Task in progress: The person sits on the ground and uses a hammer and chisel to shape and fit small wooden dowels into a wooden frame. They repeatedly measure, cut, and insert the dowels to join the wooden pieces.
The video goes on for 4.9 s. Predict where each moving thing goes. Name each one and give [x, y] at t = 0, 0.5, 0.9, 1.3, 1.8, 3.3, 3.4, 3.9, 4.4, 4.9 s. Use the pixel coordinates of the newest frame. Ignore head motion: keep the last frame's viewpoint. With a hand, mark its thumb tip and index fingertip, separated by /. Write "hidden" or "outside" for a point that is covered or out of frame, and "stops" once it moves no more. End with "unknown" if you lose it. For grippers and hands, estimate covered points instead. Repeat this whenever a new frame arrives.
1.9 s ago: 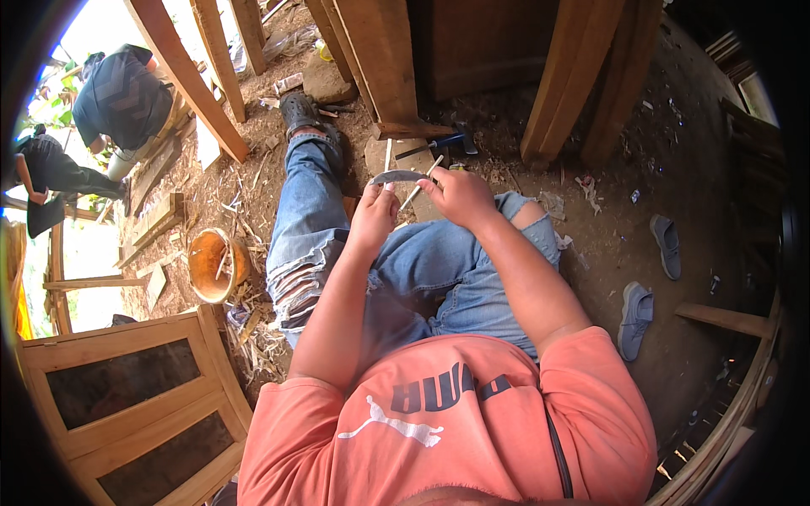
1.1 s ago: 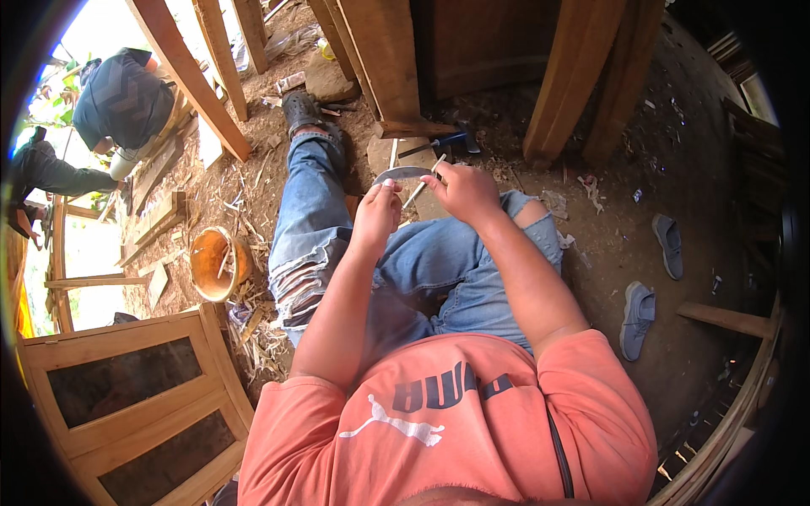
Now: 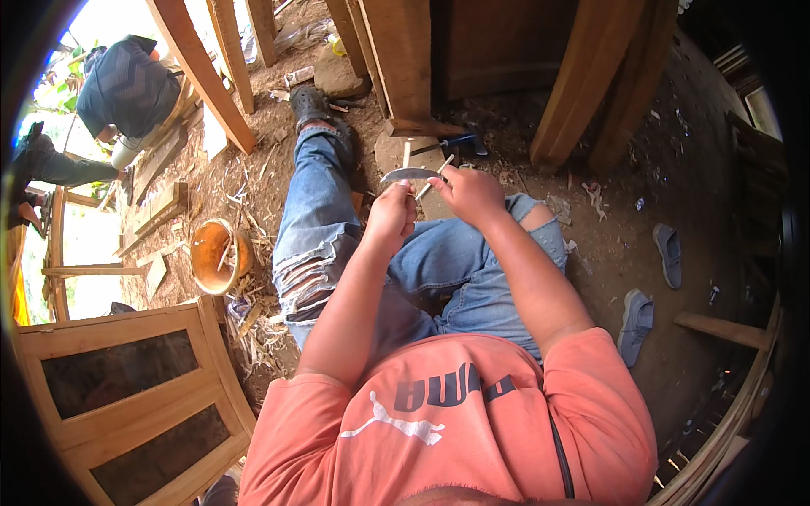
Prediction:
curved-blade knife: [419, 173] [418, 173] [479, 120] [415, 170] [412, 175] [411, 173] [415, 167] [431, 151] [419, 160] [416, 166]
thin wooden dowel: [406, 162] [413, 161] [373, 170] [404, 156] [409, 159] [397, 158] stops
left hand: [407, 183]/[414, 193] [409, 182]/[415, 193] [374, 190]/[380, 197] [403, 181]/[414, 183] [408, 183]/[415, 190] [391, 183]/[402, 186] [395, 182]/[406, 187] stops
right hand: [432, 181]/[450, 184] [431, 179]/[450, 182] [485, 136]/[494, 150] [431, 179]/[448, 182] [428, 182]/[447, 184] [430, 177]/[446, 181] [430, 177]/[448, 182] [446, 159]/[463, 167] [434, 169]/[449, 177] [430, 174]/[449, 180]

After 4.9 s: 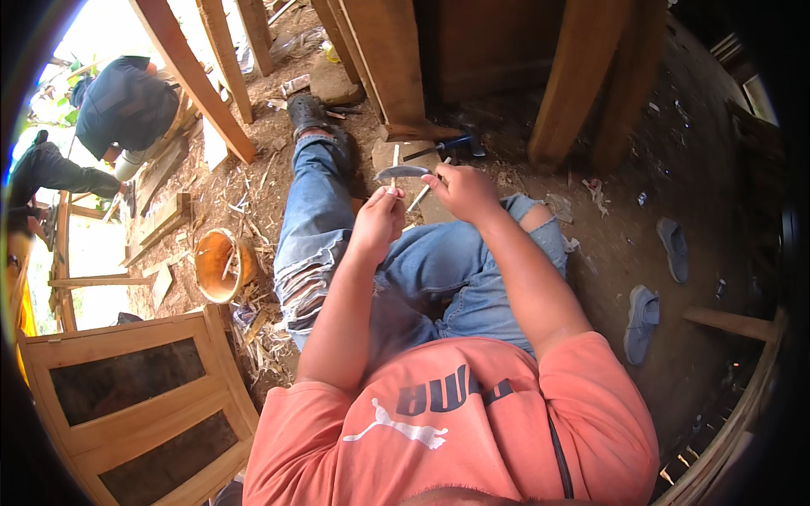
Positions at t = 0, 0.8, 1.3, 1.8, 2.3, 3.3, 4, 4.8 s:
curved-blade knife: [410, 171] [488, 191] [499, 197] [489, 192] [480, 181] [531, 110] [411, 175] [416, 168]
right hand: [424, 179]/[445, 183] [514, 221]/[522, 206] [531, 214]/[532, 205] [517, 207]/[522, 196] [515, 207]/[517, 194] [531, 153]/[537, 151] [427, 186]/[435, 191] [430, 184]/[436, 187]

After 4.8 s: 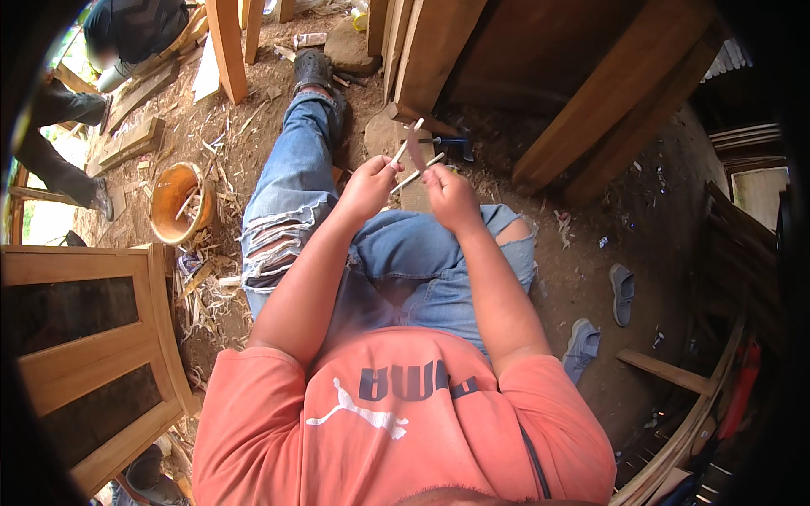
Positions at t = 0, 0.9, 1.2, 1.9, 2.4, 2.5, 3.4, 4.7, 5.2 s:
curved-blade knife: [416, 153] [423, 151] [405, 160] [409, 165] [418, 149] [399, 159] [420, 143] [406, 147] [407, 147]
thin wooden dowel: [406, 142] [414, 146] [409, 145] [408, 157] [404, 159] [404, 154] [407, 152] [404, 153] [401, 155]
left hand: [395, 164]/[402, 170] [402, 168]/[405, 173] [398, 169]/[398, 177] [397, 177]/[389, 185] [391, 179]/[384, 185] [390, 178]/[383, 182] [392, 171]/[389, 174] [387, 172]/[378, 173] [385, 174]/[375, 175]

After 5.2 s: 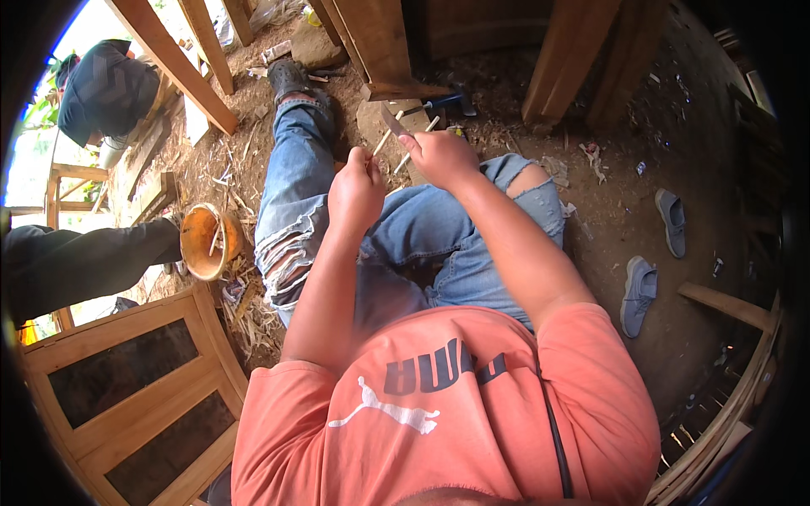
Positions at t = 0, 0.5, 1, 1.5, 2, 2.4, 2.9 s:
curved-blade knife: [394, 124] [393, 123] [415, 107] [398, 130] [413, 103] [430, 108] [428, 104]
thin wooden dowel: [387, 134] [388, 133] [393, 136] [387, 140] [384, 134] [396, 144] [367, 142]
right hand: [407, 133]/[422, 147] [406, 132]/[424, 149] [415, 124]/[429, 142] [409, 137]/[423, 150] [421, 123]/[432, 137] [434, 127]/[442, 135] [444, 115]/[449, 118]

